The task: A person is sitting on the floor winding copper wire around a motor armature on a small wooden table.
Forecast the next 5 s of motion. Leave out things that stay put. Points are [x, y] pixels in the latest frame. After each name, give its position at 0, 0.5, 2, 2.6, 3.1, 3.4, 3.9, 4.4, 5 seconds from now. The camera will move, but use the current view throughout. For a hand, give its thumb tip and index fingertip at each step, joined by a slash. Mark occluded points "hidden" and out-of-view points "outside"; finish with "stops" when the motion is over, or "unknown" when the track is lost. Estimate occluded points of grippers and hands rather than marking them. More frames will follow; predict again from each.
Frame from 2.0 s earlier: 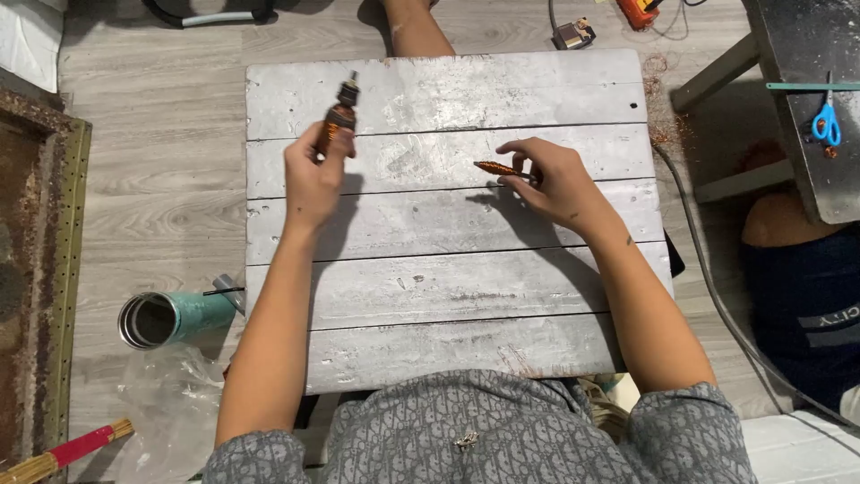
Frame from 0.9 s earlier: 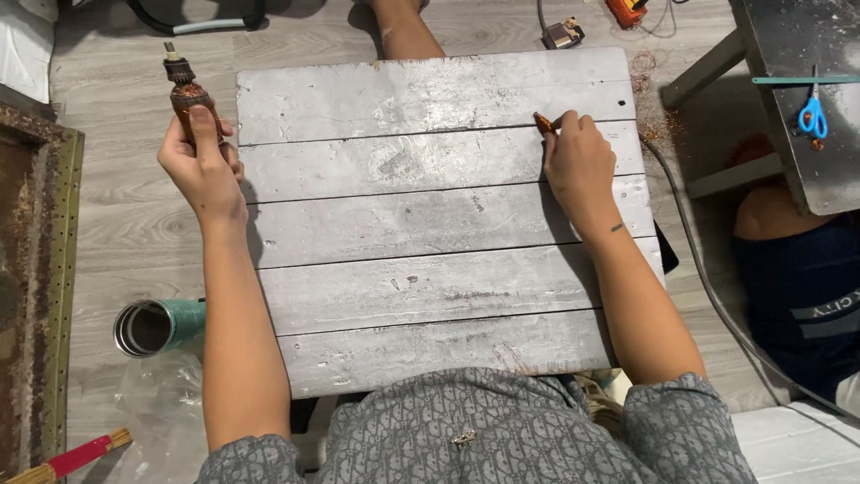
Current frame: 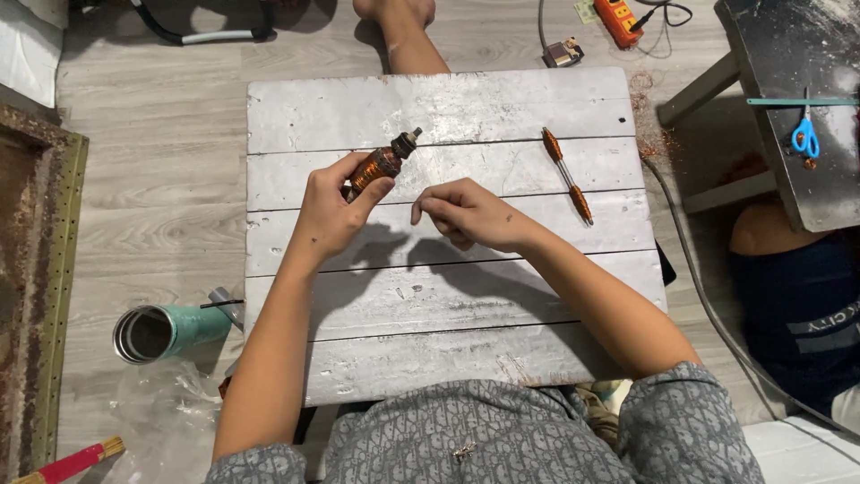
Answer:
copper-wound motor armature: [378, 167] [426, 227] [417, 198] [429, 229] [417, 197] [422, 222] [422, 225] [415, 181] [344, 144]
pen-like rod wound with copper wire: [567, 176] [567, 176] [552, 187] [547, 197] [518, 206] [512, 208] [524, 196] [521, 206] [531, 197]
left hand: [394, 179]/[389, 167] [410, 227]/[405, 212] [399, 205]/[394, 189] [413, 228]/[415, 201] [407, 206]/[396, 182] [403, 226]/[403, 191] [412, 233]/[402, 212] [417, 185]/[392, 171] [346, 142]/[361, 154]
right hand: [428, 201]/[416, 224] [440, 183]/[435, 192] [433, 216]/[431, 227] [449, 225]/[451, 225] [441, 229]/[440, 236] [441, 219]/[437, 227] [435, 206]/[439, 211] [438, 215]/[435, 218] [456, 185]/[451, 189]

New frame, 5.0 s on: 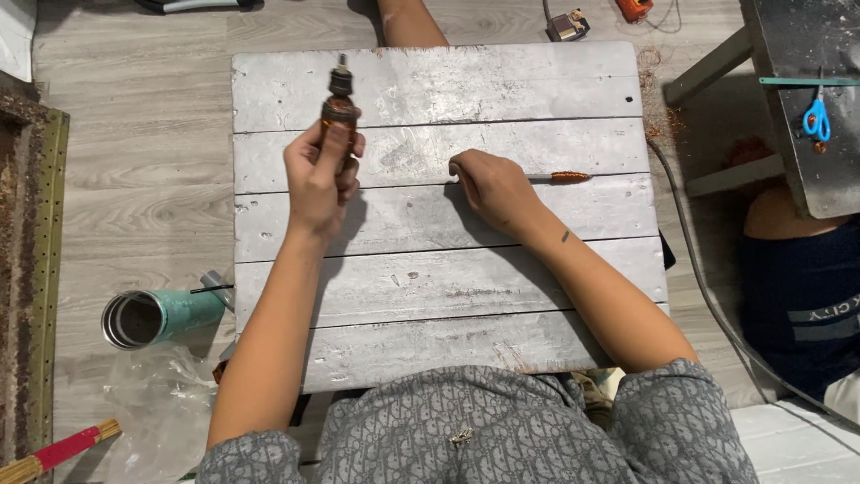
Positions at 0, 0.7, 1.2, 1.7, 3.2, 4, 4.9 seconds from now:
copper-wound motor armature: [339, 118] [215, 99] [113, 114] [129, 101] [411, 185] [417, 212] [411, 199]
pen-like rod wound with copper wire: [537, 179] [563, 177] [579, 174] [573, 179] [565, 160] [573, 151] [554, 185]
left hand: [340, 116]/[357, 130] [210, 97]/[235, 89] [94, 108]/[130, 104] [120, 91]/[156, 96] [394, 188]/[389, 162] [406, 210]/[398, 187] [397, 198]/[393, 179]
right hand: [457, 165]/[452, 169] [484, 153]/[484, 154] [493, 156]/[488, 155] [494, 153]/[491, 151] [427, 208]/[428, 208] [435, 205]/[443, 210] [433, 199]/[433, 205]

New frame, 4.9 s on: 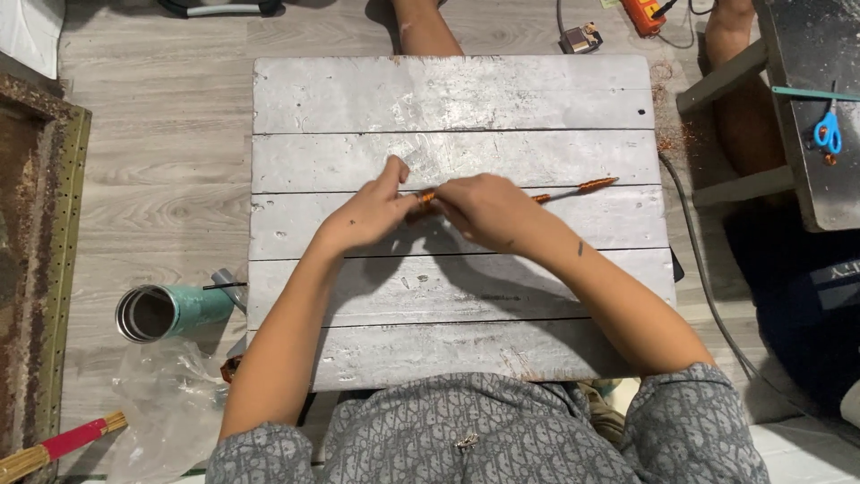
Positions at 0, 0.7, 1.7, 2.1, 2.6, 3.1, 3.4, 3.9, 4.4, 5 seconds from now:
copper-wound motor armature: [423, 203] [440, 230] [426, 165] [380, 135] [246, 98] [212, 94] [236, 91] [310, 95] [326, 115] [406, 153]
pen-like rod wound with copper wire: [564, 192] [544, 193] [522, 193] [521, 178] [568, 158] [587, 152] [591, 164] [595, 173] stops
left hand: [410, 202]/[406, 183] [425, 224]/[424, 200] [441, 174]/[437, 174] [390, 136]/[392, 153] [236, 86]/[260, 91] [201, 85]/[224, 86] [233, 84]/[253, 96] [305, 92]/[329, 96] [326, 113]/[345, 111] [410, 153]/[409, 177]
right hand: [446, 203]/[445, 210] [456, 196]/[458, 211] [478, 207]/[474, 179] [497, 176]/[495, 162] [549, 148]/[543, 133] [572, 133]/[570, 127] [567, 145]/[571, 137] [477, 380]/[457, 376] [322, 456]/[299, 429] [422, 207]/[415, 211]

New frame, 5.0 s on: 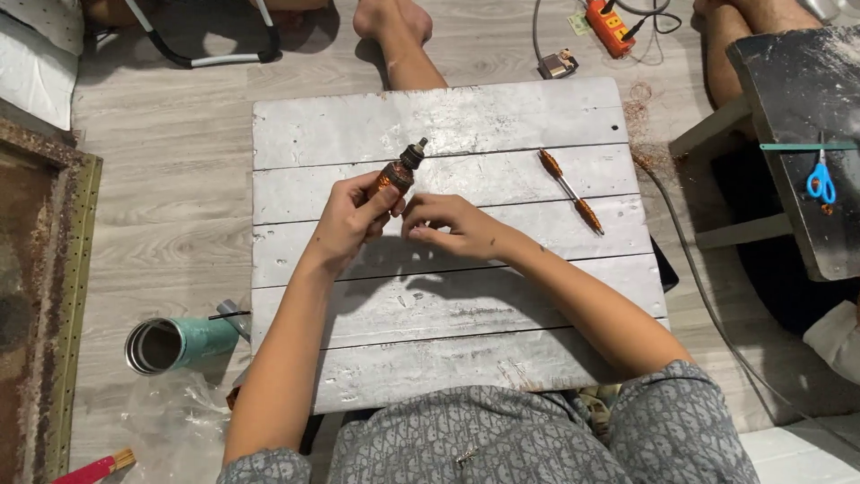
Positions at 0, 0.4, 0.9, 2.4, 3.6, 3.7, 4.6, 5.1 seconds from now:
copper-wound motor armature: [392, 181] [417, 223] [409, 225] [406, 195] [424, 238] [435, 260] [413, 206] [336, 164]
pen-like rod wound with copper wire: [570, 192] [570, 192] [570, 192] [553, 211] [503, 215] [501, 209] [514, 245] [518, 225]
left hand: [396, 181]/[396, 202] [405, 223]/[422, 198] [420, 229]/[408, 209] [394, 200]/[379, 180] [410, 242]/[410, 208] [413, 258]/[420, 226] [399, 208]/[389, 183] [327, 158]/[345, 156]
right hand: [411, 230]/[405, 234] [443, 219]/[448, 230] [432, 221]/[444, 219] [429, 231]/[425, 236] [446, 239]/[452, 245] [445, 239]/[448, 230] [443, 237]/[443, 238] [458, 212]/[455, 210]

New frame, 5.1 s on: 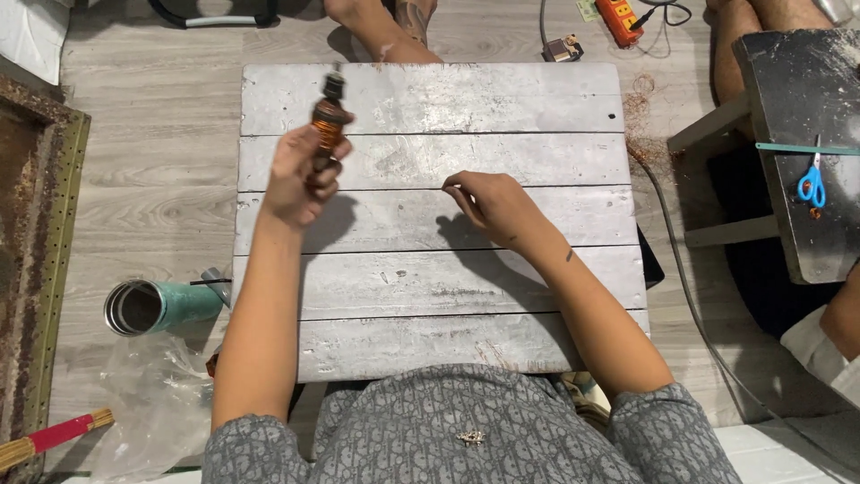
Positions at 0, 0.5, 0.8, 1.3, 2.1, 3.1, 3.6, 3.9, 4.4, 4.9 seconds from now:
copper-wound motor armature: [327, 128] [200, 105] [177, 105] [210, 105] [304, 116] [416, 211] [402, 227] [398, 203] [404, 209] [413, 202]
pen-like rod wound with copper wire: [511, 202] [516, 183] [538, 165] [572, 176] [562, 164] [562, 164] [562, 164] [541, 174] [524, 176] [502, 178]
left hand: [317, 119]/[337, 120] [177, 106]/[213, 86] [156, 109]/[188, 88] [187, 102]/[223, 91] [297, 111]/[315, 118] [400, 209]/[398, 187] [382, 220]/[390, 185] [381, 201]/[383, 180] [386, 204]/[388, 185] [400, 204]/[396, 201]
right hand: [451, 185]/[447, 183] [481, 183]/[480, 171] [512, 162]/[504, 158] [516, 145]/[518, 144] [439, 176]/[433, 129] [428, 186]/[426, 193] [429, 203]/[429, 208] [421, 213]/[423, 221] [439, 212]/[439, 230] [436, 201]/[438, 207]

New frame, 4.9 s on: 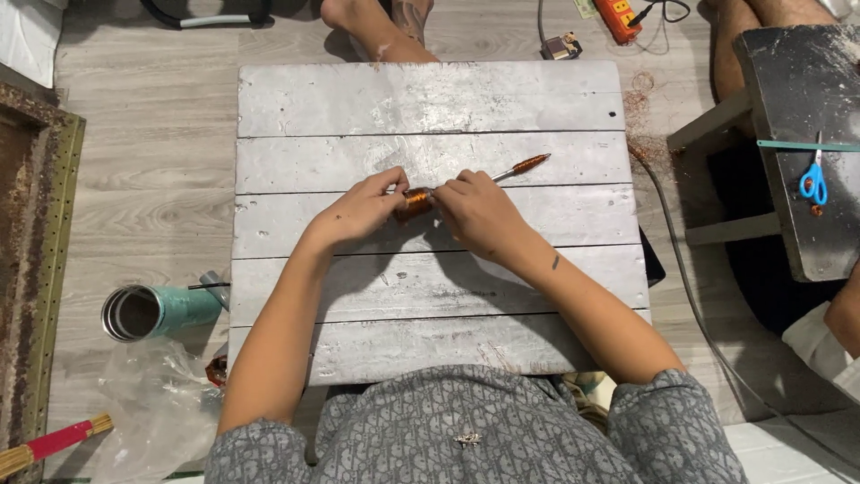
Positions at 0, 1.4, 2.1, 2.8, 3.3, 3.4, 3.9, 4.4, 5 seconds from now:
copper-wound motor armature: [414, 202] [382, 142] [292, 112] [273, 107] [268, 105] [257, 104] [231, 108] [238, 107] [325, 122]
pen-like rod wound with copper wire: [503, 176] [475, 170] [529, 153] [546, 143] [557, 141] [558, 150] [584, 152] [579, 137] [578, 159]
left hand: [401, 203]/[397, 201] [392, 139]/[393, 154] [291, 103]/[307, 109] [273, 99]/[286, 101] [267, 99]/[283, 101] [255, 96]/[271, 100] [224, 97]/[243, 100] [233, 98]/[250, 103] [341, 119]/[339, 143]
right hand: [437, 200]/[439, 206] [472, 170]/[463, 166] [502, 155]/[496, 132] [519, 138]/[514, 124] [539, 125]/[535, 128] [534, 136]/[527, 125] [555, 155]/[552, 145] [562, 121]/[561, 118] [486, 115]/[512, 96]

